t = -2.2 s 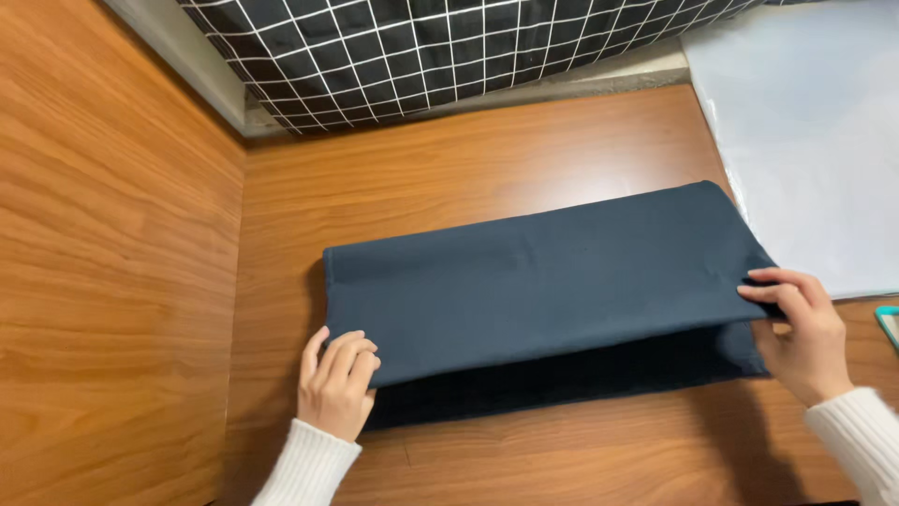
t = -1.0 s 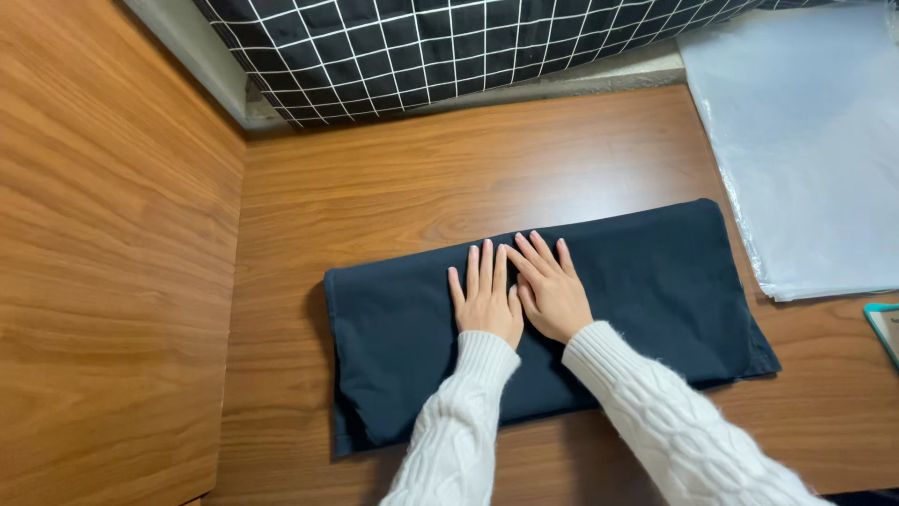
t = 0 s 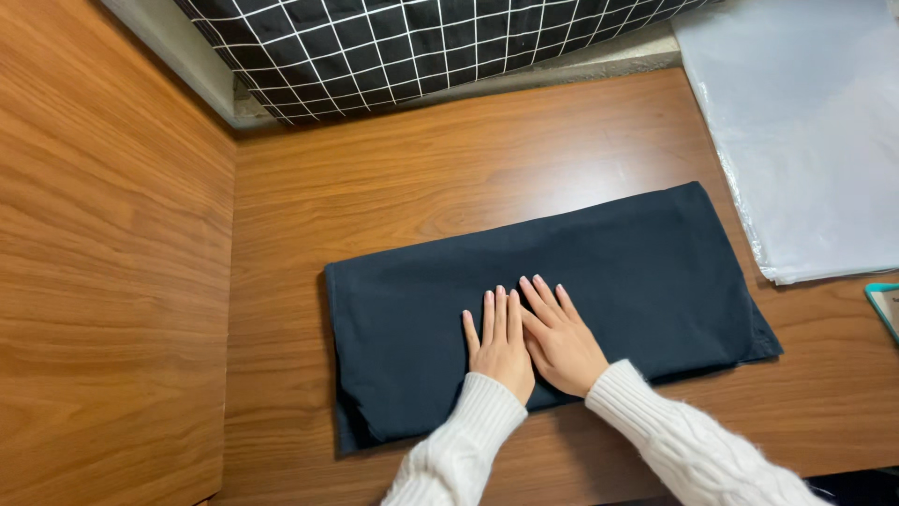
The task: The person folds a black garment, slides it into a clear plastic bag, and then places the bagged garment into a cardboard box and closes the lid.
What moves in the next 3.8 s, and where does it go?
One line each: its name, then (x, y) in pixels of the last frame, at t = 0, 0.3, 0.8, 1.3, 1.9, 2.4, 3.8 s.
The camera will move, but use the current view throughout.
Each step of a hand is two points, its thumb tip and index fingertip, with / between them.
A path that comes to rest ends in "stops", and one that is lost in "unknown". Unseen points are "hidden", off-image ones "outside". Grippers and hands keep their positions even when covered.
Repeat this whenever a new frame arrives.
black garment: (545, 312) (545, 312) (541, 313) (524, 251) (428, 241) (444, 266) (427, 261)
left hand: (518, 338)/(511, 296) (493, 408)/(475, 350) (478, 426)/(472, 368) (473, 347)/(466, 298) (325, 283)/(366, 268) (379, 268)/(375, 274) (370, 285)/(359, 304)
right hand: (525, 332)/(510, 297) (647, 313)/(644, 273) (725, 312)/(743, 340) (692, 246)/(696, 242) (398, 320)/(368, 281) (433, 156)/(436, 152) (510, 323)/(493, 264)

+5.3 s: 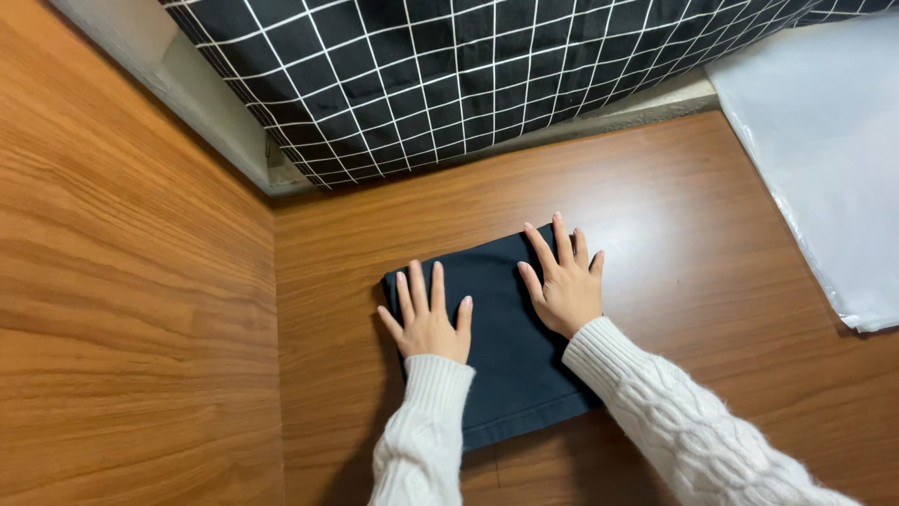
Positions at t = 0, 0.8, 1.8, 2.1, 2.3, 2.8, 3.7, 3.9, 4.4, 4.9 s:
black garment: (499, 335) (502, 339) (433, 347) stops
clear plastic zip bag: (826, 166) (826, 166) (846, 162) (846, 174) (780, 206) (680, 238) (630, 241) (622, 240) (620, 236) (649, 235)
left hand: (469, 302)/(438, 266) (638, 391)/(630, 339) (572, 333)/(544, 298) (644, 332)/(637, 309) (653, 345)/(643, 337) (603, 367)/(587, 355) (793, 385)/(804, 401) (831, 394)/(825, 403) (797, 380)/(787, 385) (672, 361)/(670, 370)
right hand: (523, 266)/(527, 228) (771, 287)/(802, 247) (871, 288)/(865, 279) (823, 290)/(815, 282) (741, 326)/(730, 315) (722, 361)/(708, 353) (861, 391)/(866, 423) (855, 393)/(851, 416) (874, 389)/(890, 419) outside

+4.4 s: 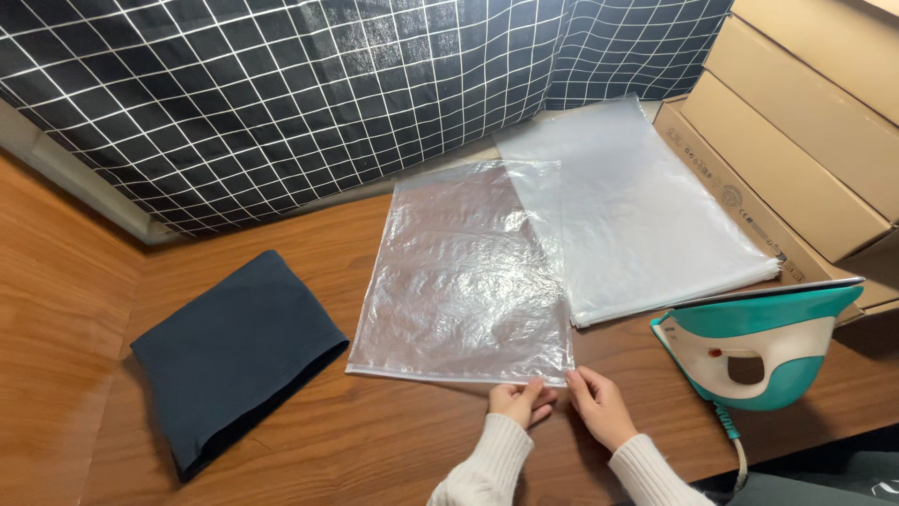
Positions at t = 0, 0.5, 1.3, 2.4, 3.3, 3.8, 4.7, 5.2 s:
black garment: (236, 358) (236, 358) (236, 358) (264, 360) (327, 426) (354, 433) (386, 417) (413, 399)
clear plastic zip bag: (466, 275) (484, 271) (467, 263) (437, 251) (436, 250) (447, 248) (447, 245) (436, 238)
left hand: (540, 378)/(539, 385) (443, 366)/(444, 374) (309, 340)/(321, 349) (242, 280)/(235, 293) (332, 367)/(333, 353) (371, 369)/(370, 355) (401, 348)/(394, 338) (414, 325)/(396, 310)
right hand: (568, 374)/(580, 399) (597, 366)/(610, 395) (493, 389)/(490, 367) (425, 332)/(413, 310) (459, 365)/(447, 321) (483, 357)/(483, 346) (488, 346)/(485, 333) (478, 356)/(467, 346)

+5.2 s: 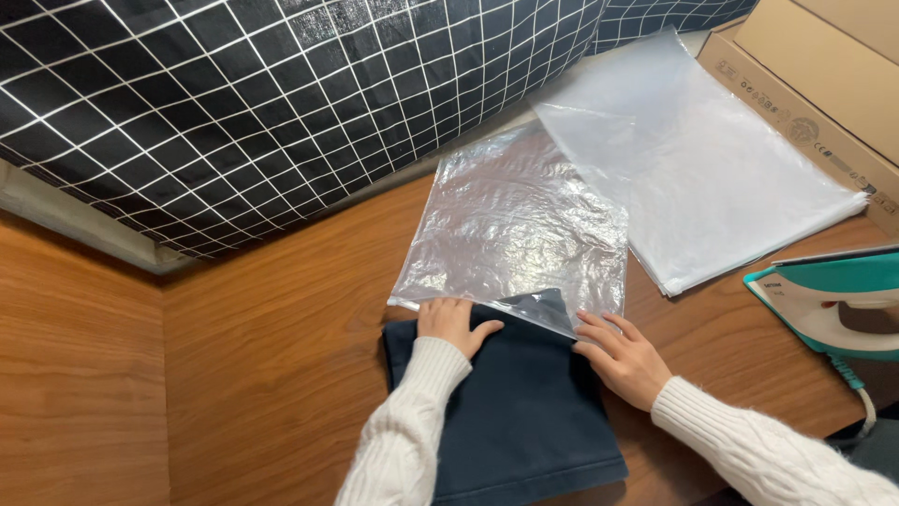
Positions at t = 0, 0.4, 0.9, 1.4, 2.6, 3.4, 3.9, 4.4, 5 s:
black garment: (503, 398) (501, 407) (500, 399) (524, 383) (526, 392) (528, 300) (525, 324) (521, 332) (534, 259)
clear plastic zip bag: (517, 225) (517, 230) (517, 226) (521, 222) (522, 247) (533, 244) (525, 260) (527, 275) (528, 276)
left hand: (501, 324)/(470, 309) (412, 359)/(383, 360) (433, 358)/(401, 340) (446, 316)/(450, 310) (466, 477)/(465, 429) (480, 326)/(481, 317) (499, 378)/(484, 365) (496, 376)/(489, 355) (522, 304)/(522, 301)
right hand: (587, 349)/(573, 340) (526, 328)/(504, 304) (460, 301)/(444, 288) (455, 291)/(445, 284) (547, 331)/(499, 319) (539, 329)/(499, 305) (570, 363)/(506, 333) (535, 371)/(472, 352) (523, 305)/(505, 276)

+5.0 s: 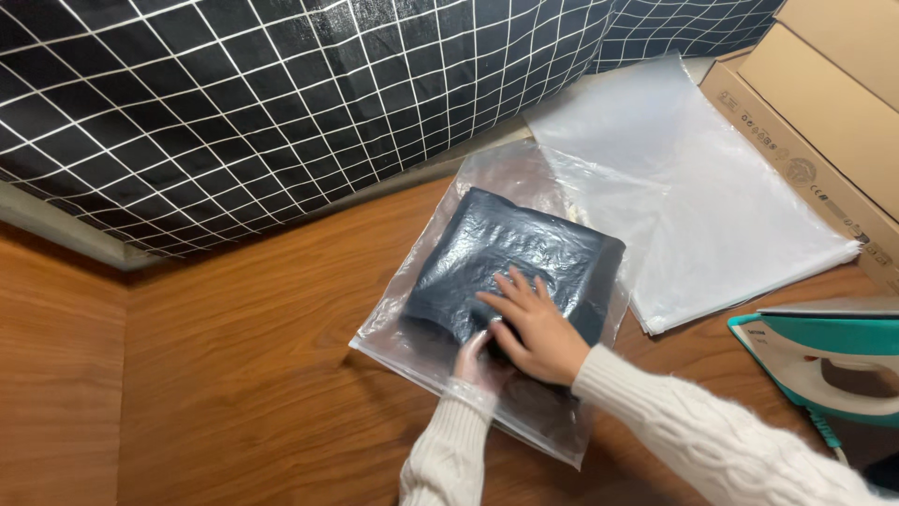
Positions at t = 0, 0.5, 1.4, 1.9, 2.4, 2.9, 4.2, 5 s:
black garment: (513, 278) (521, 250) (533, 216) stops
clear plastic zip bag: (503, 298) (503, 255) (523, 273) (474, 311) (442, 296) (434, 281) (463, 291) (481, 293)
left hand: (498, 323)/(499, 319) (486, 313)/(488, 299) (433, 327)/(440, 314) (346, 368)/(339, 354) (363, 322)/(364, 332) (368, 325)/(364, 330) (373, 318)/(375, 320) (363, 315)/(365, 320)
right hand: (495, 329)/(479, 297) (514, 295)/(500, 268) (524, 352)/(498, 337) (447, 414)/(426, 412) (364, 351)/(355, 348) (352, 331)/(346, 342) (408, 351)/(407, 360) (566, 441)/(564, 446)

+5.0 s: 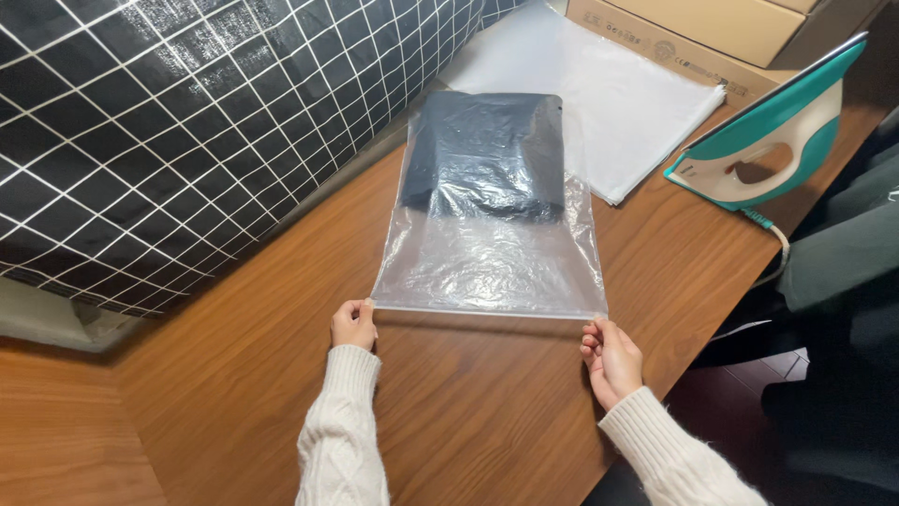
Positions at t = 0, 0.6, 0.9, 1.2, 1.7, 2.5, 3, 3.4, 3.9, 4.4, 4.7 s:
black garment: (485, 156) (486, 158) (487, 161) (492, 167) (510, 179) hidden hidden hidden hidden hidden hidden
clear plastic zip bag: (489, 204) (492, 199) (501, 195) (535, 192) (600, 194) (610, 272) hidden hidden hidden hidden hidden
left hand: (369, 304)/(372, 309) (375, 285)/(378, 285) (395, 279)/(391, 279) (443, 309)/(436, 312) (532, 339)/(523, 346) outside unknown
right hand: (595, 319)/(594, 325) (602, 246)/(590, 252) (587, 211)/(587, 217) (607, 189)/(605, 196) (635, 179)/(615, 154) (545, 381)/(518, 358) outside outside unknown

